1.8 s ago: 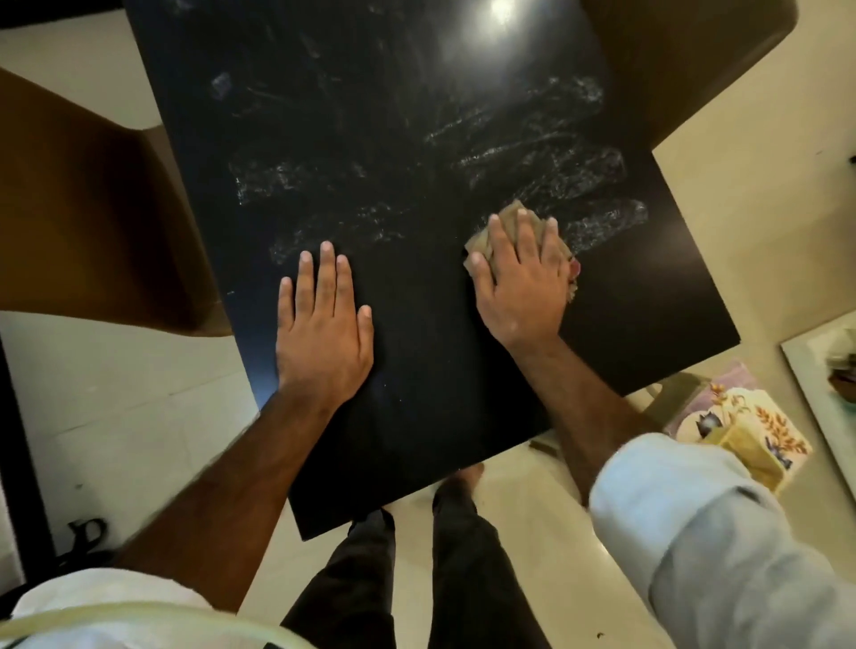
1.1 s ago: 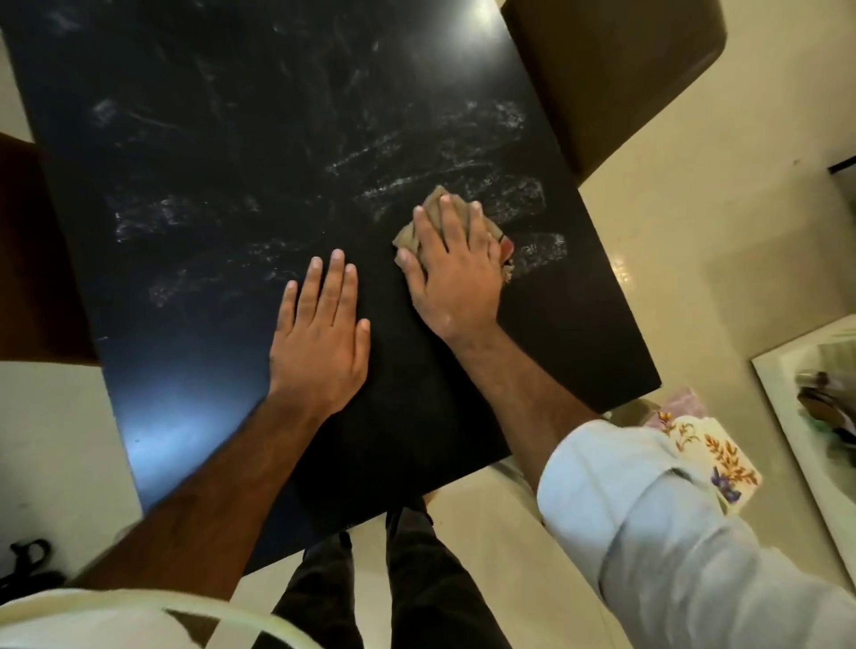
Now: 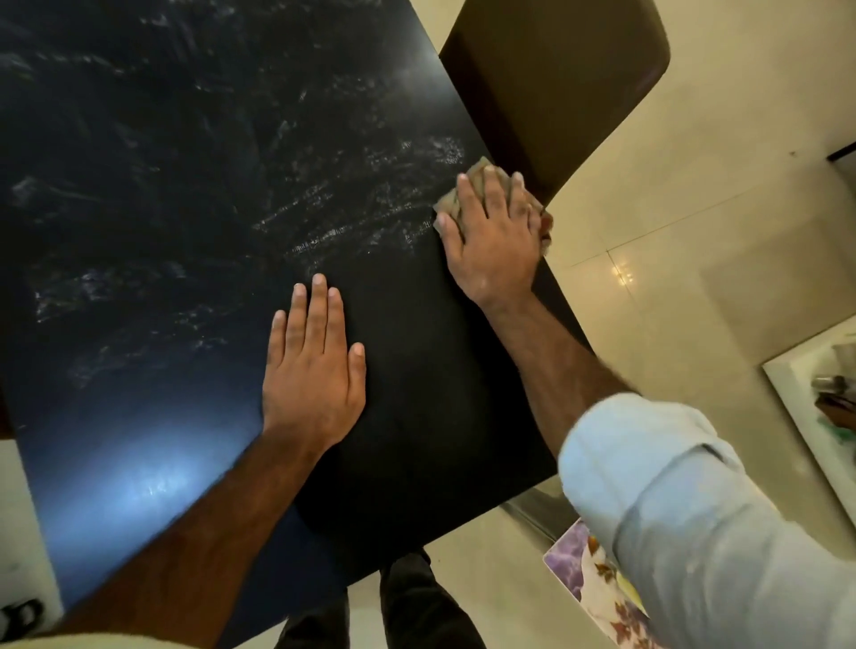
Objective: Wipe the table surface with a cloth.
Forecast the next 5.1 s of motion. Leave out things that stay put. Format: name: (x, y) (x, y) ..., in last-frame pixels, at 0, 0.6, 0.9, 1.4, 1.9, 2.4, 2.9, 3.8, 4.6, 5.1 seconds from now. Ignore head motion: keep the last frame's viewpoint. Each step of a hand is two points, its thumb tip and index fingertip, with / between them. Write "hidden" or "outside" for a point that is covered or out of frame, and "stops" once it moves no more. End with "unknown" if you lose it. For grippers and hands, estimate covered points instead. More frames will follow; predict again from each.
brown folded cloth with red stripe: (492, 210) (487, 191) (419, 251) (352, 235) (335, 251) (291, 330) (167, 437) (292, 465) (519, 386) (251, 506)
left hand: (353, 341)/(324, 288) (355, 340)/(325, 287) (357, 341)/(325, 287) (235, 355)/(194, 307) (207, 354)/(176, 303) (89, 391)/(54, 341) (41, 408)/(2, 360) (190, 438)/(172, 373) (218, 435)/(202, 372) (162, 440)/(163, 380)
right hand: (443, 213)/(468, 179) (438, 194)/(463, 160) (374, 277)/(384, 229) (305, 258)/(323, 214) (281, 267)/(307, 226) (240, 348)/(272, 298) (114, 476)/(126, 410) (236, 496)/(260, 429) (466, 390)/(498, 342) (190, 561)/(199, 491)

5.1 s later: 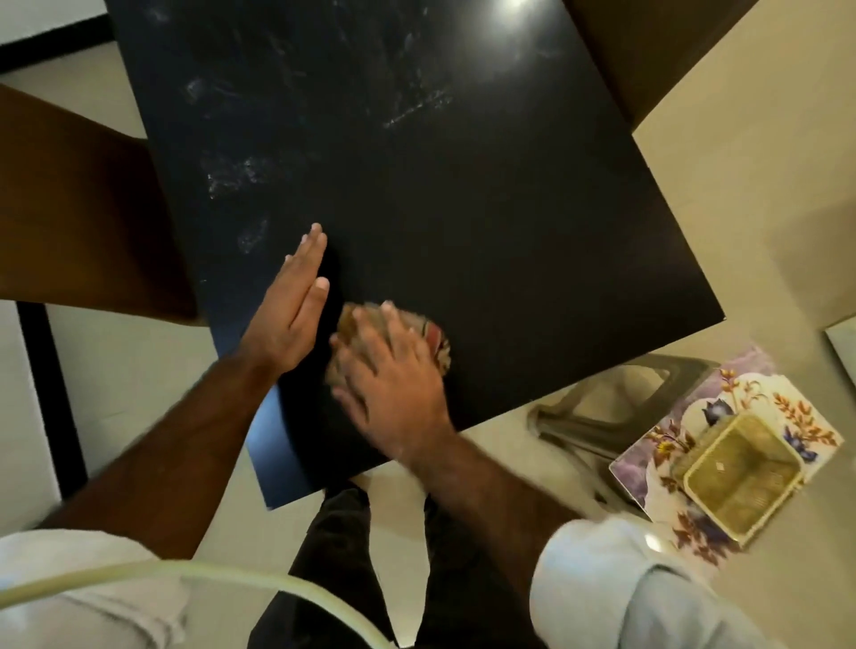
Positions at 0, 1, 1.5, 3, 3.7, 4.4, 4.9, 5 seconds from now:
brown folded cloth with red stripe: (385, 351) (218, 187) (259, 259) (312, 133) (337, 122) (442, 74) (368, 45) (379, 64)
left hand: (324, 280)/(320, 236) (242, 204)/(230, 154) (274, 287)/(275, 236) (252, 112)/(261, 65) (286, 82)/(295, 36) (290, 76)/(303, 37) (286, 71)/(299, 33) (271, 50)/(276, 9)
right hand: (340, 385)/(343, 334) (306, 204)/(336, 175) (345, 201)/(370, 190) (272, 141)/(315, 110) (299, 130)/(320, 97) (406, 79)/(433, 54) (332, 57)/(345, 24) (348, 80)/(362, 44)

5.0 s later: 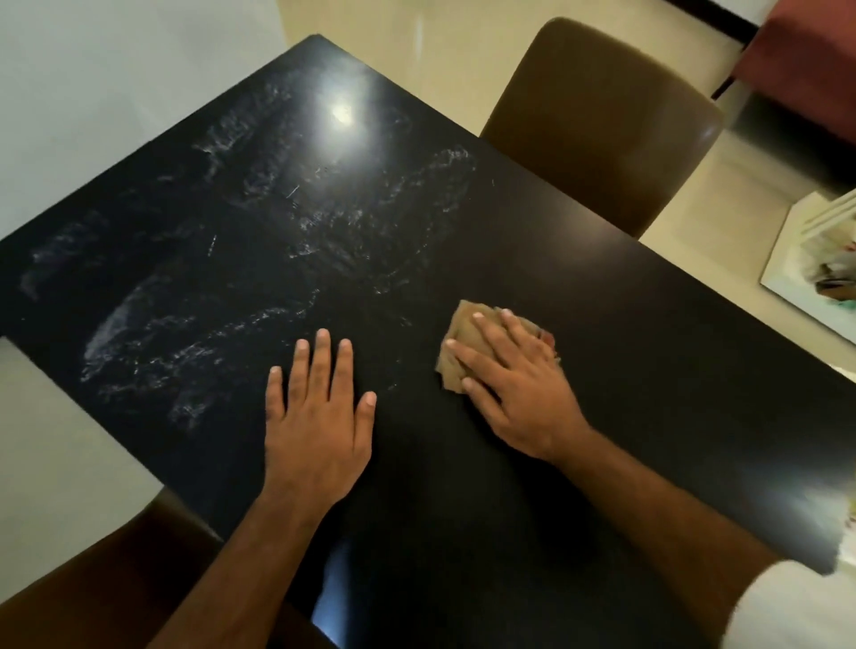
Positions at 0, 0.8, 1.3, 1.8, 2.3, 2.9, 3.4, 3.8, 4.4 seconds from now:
brown folded cloth with red stripe: (494, 349) (413, 430) (504, 407) (285, 405) (229, 439) (313, 545) outside outside outside
left hand: (364, 388)/(338, 339) (396, 434)/(368, 382) (544, 450)/(534, 395) (331, 422)/(303, 375) (261, 470)/(251, 412) (324, 607)/(337, 511) outside outside outside
right hand: (470, 379)/(456, 334) (467, 410)/(451, 356) (601, 441)/(605, 407) (586, 443)/(596, 410) (575, 445)/(588, 414) (365, 596)/(387, 541) outside outside outside

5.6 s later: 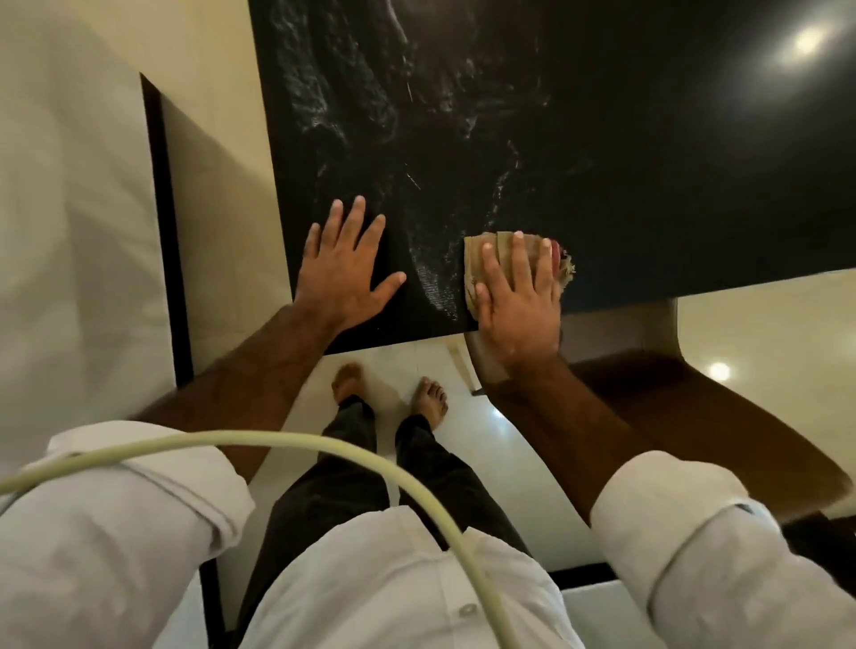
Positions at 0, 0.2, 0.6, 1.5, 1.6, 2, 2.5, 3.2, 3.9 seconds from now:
brown folded cloth with red stripe: (515, 274) (506, 284) (490, 219) (481, 289) (529, 239) (485, 232) (517, 98) (504, 29) (496, 35)
left hand: (403, 274)/(377, 211) (402, 272)/(382, 206) (408, 263)/(391, 198) (390, 259)/(396, 191) (391, 256)/(400, 186) (424, 213)/(417, 141) (435, 178)/(424, 98) (432, 121)/(420, 15) (439, 107)/(427, 2)
right hand: (482, 286)/(495, 246) (476, 299)/(489, 257) (455, 234)/(468, 197) (446, 305)/(461, 261) (493, 248)/(512, 211) (454, 246)/(464, 204) (485, 105)/(498, 77) (476, 39)/(488, 6) (473, 44)/(480, 10)

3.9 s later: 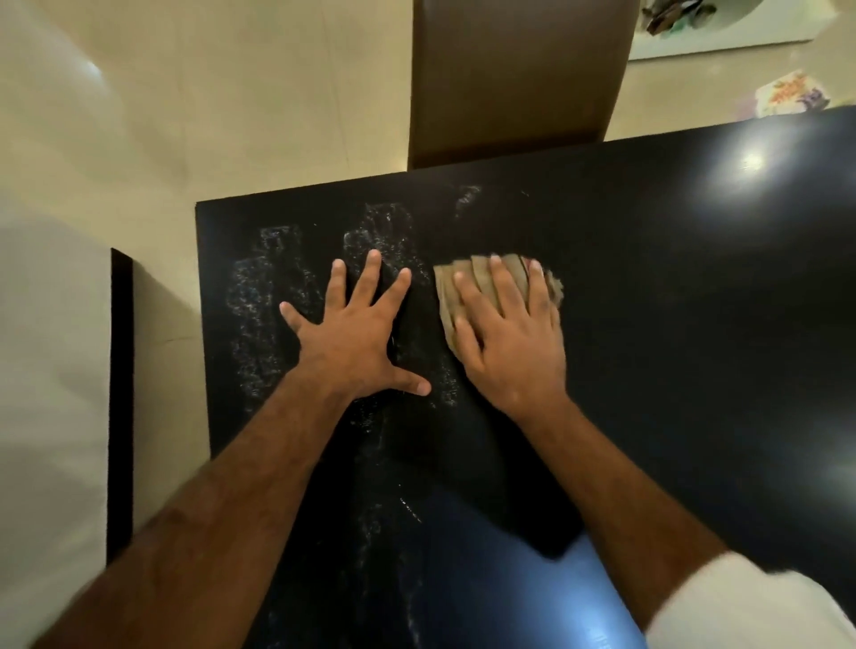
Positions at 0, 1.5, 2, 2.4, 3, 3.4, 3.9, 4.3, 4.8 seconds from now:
brown folded cloth with red stripe: (495, 304) (553, 235) (445, 357) (485, 313) (517, 598) outside outside outside outside
left hand: (428, 392)/(405, 267) (372, 364)/(343, 295) (360, 360)/(336, 295) (351, 409)/(326, 336) (367, 557)/(347, 479) outside/(466, 646) outside/(397, 640) outside outside
right hand: (466, 317)/(472, 272) (516, 238)/(535, 203) (413, 379)/(417, 328) (446, 327)/(461, 286) (467, 613)/(489, 542) outside/(581, 605) (556, 647)/(571, 582) outside/(575, 589) outside/(572, 589)

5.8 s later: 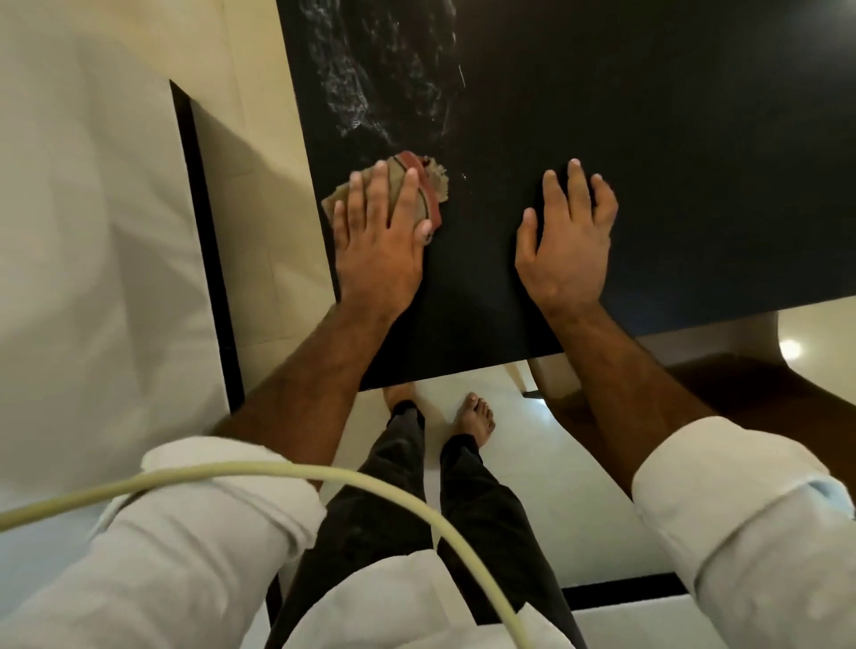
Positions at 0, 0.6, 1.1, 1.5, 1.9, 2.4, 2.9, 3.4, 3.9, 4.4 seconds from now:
brown folded cloth with red stripe: (389, 199) (358, 191) (445, 256) (407, 137) (421, 203) (467, 81) (485, 73) (452, 68) outside outside
left hand: (423, 222)/(402, 171) (384, 223)/(378, 165) (456, 299)/(471, 239) (435, 170)/(431, 113) (416, 209)/(414, 148) (325, 97)/(297, 41) (327, 95)/(304, 45) (320, 3)/outside outside outside
right hand: (535, 209)/(560, 175) (534, 207)/(555, 173) (589, 201)/(608, 165) (577, 201)/(598, 171) (458, 176)/(479, 140) (430, 73)/(460, 36) (450, 61)/(477, 26) (421, 61)/(441, 20) outside outside

